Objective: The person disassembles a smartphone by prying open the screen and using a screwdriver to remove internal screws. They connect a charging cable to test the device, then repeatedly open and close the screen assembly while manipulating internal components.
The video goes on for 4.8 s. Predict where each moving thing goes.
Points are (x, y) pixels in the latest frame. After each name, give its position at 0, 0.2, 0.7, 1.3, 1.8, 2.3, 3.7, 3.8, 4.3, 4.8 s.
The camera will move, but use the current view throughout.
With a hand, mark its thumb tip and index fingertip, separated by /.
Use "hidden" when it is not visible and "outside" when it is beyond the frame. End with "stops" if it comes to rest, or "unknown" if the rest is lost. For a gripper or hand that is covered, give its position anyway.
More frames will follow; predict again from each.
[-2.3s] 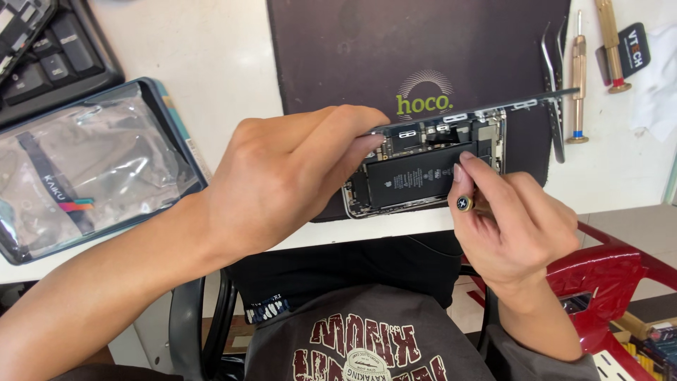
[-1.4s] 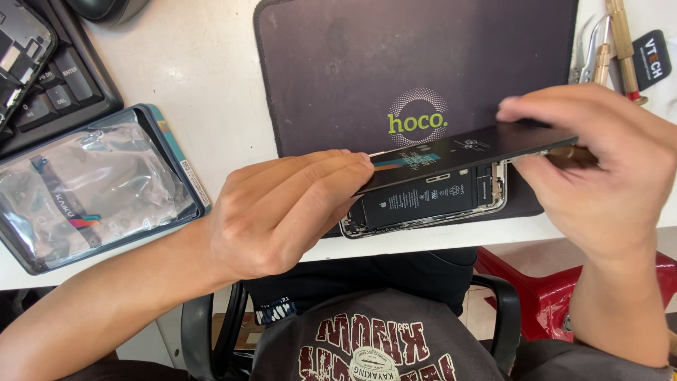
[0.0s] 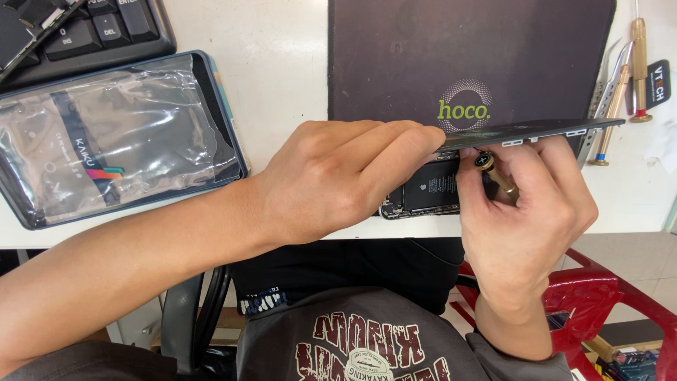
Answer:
black phone screen assembly: (508, 134) (508, 135) (512, 127) (514, 126) (513, 124) (501, 132) (489, 123) (494, 118) (527, 73) (516, 81)
gold screwdriver with black cap: (498, 178) (479, 174) (463, 173) (463, 173) (467, 171) (491, 181) (502, 193) (526, 199) (498, 198) (486, 193)
left hand: (423, 162)/(430, 131) (420, 160)/(426, 132) (426, 156)/(428, 131) (427, 157)/(431, 130) (428, 154)/(429, 129) (413, 160)/(419, 129) (414, 158)/(417, 124) (419, 150)/(417, 121) (410, 117)/(414, 88) (411, 128)/(415, 90)
right hand: (469, 154)/(483, 138) (463, 165)/(475, 143) (467, 169)/(478, 143) (459, 166)/(479, 150) (468, 164)/(477, 142) (464, 155)/(476, 145) (492, 162)/(496, 150) (510, 166)/(515, 151) (475, 184)/(460, 161) (458, 186)/(448, 156)

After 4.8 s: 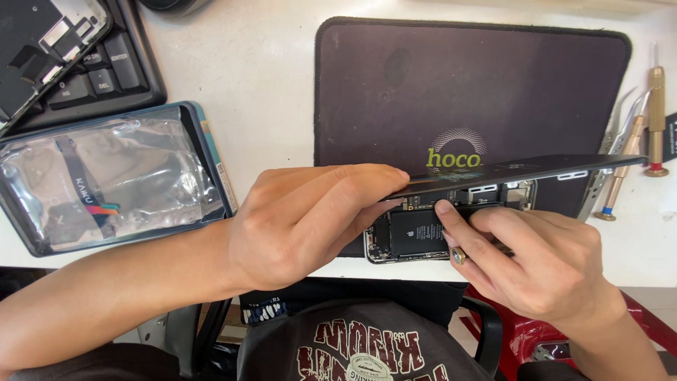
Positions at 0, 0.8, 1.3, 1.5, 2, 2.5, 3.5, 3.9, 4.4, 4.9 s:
black phone screen assembly: (504, 173) (507, 169) (492, 150) (475, 132) (485, 131) (485, 128) (483, 133) stops
gold screwdriver with black cap: (481, 252) (521, 238) (676, 275) (644, 232) (592, 217) (561, 241) (600, 189) (582, 193) (570, 204) (578, 192)
left hand: (393, 200)/(394, 172) (391, 180)/(395, 157) (384, 168)/(382, 140) (371, 156)/(365, 128) (370, 154)/(367, 127) (374, 152)/(368, 124) (378, 154)/(373, 124) (379, 157)/(373, 129) stops
right hand: (454, 237)/(444, 208) (489, 231)/(493, 208) outside outside/(644, 217) (542, 220)/(570, 158) (562, 244)/(501, 218) (528, 198)/(646, 158) (516, 204)/(615, 171) (513, 210)/(590, 177) (518, 202)/(614, 163)

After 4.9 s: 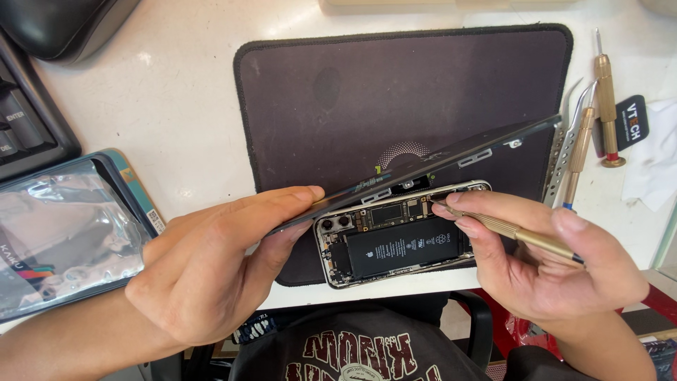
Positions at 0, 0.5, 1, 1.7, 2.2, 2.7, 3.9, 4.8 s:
black phone screen assembly: (413, 174) (417, 178) (432, 199) (432, 207) (429, 203) (440, 233) (421, 259) (415, 263)
gold screwdriver with black cap: (514, 232) (537, 242) (459, 274) (438, 266) (435, 279) (465, 299) (530, 188) (530, 188)
left hand: (308, 214)/(291, 190) (308, 218)/(294, 193) (315, 230)/(302, 206) (312, 239)/(301, 217) (307, 234)/(295, 213) (335, 262)/(330, 232) (335, 279)/(329, 263) (334, 283)/(335, 261)
right hand: (469, 223)/(548, 193) (474, 227)/(525, 195) (480, 251)/(449, 225) (436, 251)/(427, 220) (423, 270)/(429, 230) (458, 272)/(454, 247) (423, 253)/(414, 246) (426, 249)/(416, 245)

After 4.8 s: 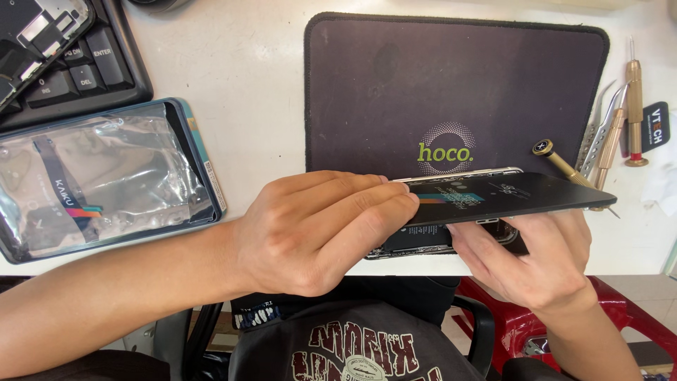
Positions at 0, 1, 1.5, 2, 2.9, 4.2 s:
black phone screen assembly: (487, 198) (477, 192) (470, 191) (468, 192) (463, 197) (464, 203)
left hand: (399, 219)/(405, 195) (397, 216)/(398, 195) (391, 218)/(391, 194) (388, 217)/(391, 195) (382, 220)/(390, 198) (388, 225)/(387, 202)
right hand: (461, 222)/(457, 213) (459, 221)/(454, 210) (458, 224)/(450, 209) (457, 225)/(447, 207) (444, 226)/(445, 217) (470, 232)/(447, 210)

